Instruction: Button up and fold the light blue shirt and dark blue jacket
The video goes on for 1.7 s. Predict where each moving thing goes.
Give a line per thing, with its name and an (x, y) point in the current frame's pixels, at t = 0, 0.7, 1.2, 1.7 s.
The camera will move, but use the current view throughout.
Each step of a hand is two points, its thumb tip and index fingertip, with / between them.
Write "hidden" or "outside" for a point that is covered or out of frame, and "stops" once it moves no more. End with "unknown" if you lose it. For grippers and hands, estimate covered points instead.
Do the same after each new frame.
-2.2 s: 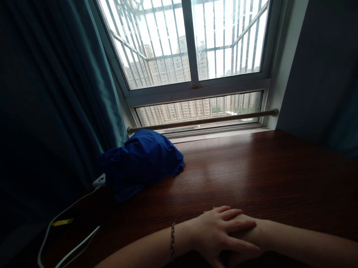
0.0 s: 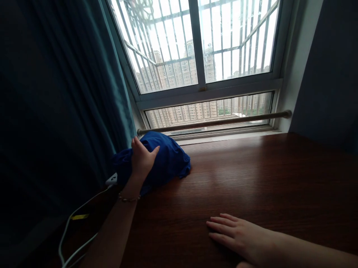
dark blue jacket with neon stripes: (157, 160) (170, 170) (199, 181) (203, 183)
left hand: (161, 147)/(147, 134) (206, 184)/(207, 185) (179, 162)/(181, 150) (158, 166)/(158, 165)
right hand: outside/(209, 238) outside/(208, 238) (219, 240)/(203, 215) (208, 219)/(199, 216)

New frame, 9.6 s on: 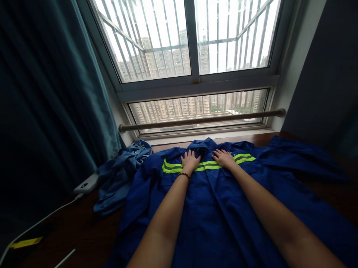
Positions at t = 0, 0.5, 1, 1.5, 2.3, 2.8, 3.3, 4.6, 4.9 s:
dark blue jacket with neon stripes: (215, 199) (217, 203) (217, 205) (218, 206) stops
left hand: (202, 155)/(194, 151) (201, 160)/(197, 155) (203, 162)/(203, 158) (206, 168)/(207, 168) (209, 173)/(205, 171) (209, 177)/(208, 172) (210, 177)/(208, 172) (209, 171)/(205, 167) (209, 173)/(206, 169)
right hand: (212, 156)/(213, 151) (214, 157)/(216, 159) (217, 166)/(217, 167) (216, 162)/(218, 161) (214, 166)/(212, 162) (209, 174)/(211, 172) (212, 170)/(212, 168) (213, 170)/(213, 171) (212, 167)/(209, 168)

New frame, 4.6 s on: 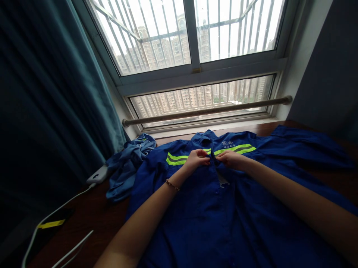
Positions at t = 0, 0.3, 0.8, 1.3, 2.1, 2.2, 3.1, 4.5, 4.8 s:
left hand: (211, 160)/(208, 156) (212, 162)/(209, 158) (213, 159)/(209, 156) (215, 160)/(210, 160) (211, 160)/(208, 159) (211, 161)/(209, 158) (209, 161)/(207, 159) (210, 170)/(205, 158) (207, 158)/(202, 151)
right hand: (215, 159)/(216, 160) (215, 156)/(211, 156) (214, 156)/(211, 155) (214, 161)/(215, 159) (212, 155)/(213, 156) (213, 155)/(213, 156) (213, 158)/(214, 159) (217, 156)/(216, 158) (217, 152)/(216, 149)

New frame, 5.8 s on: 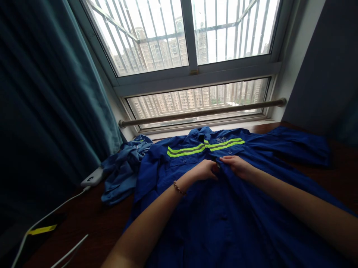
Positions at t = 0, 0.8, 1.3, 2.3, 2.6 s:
left hand: (217, 181)/(217, 173) (214, 166)/(211, 164) (214, 168)/(213, 164) (211, 154)/(208, 156) (209, 157)/(202, 155)
right hand: (220, 160)/(219, 161) (220, 160)/(219, 155) (218, 163)/(216, 158) (212, 157)/(209, 153) (211, 160)/(212, 158)

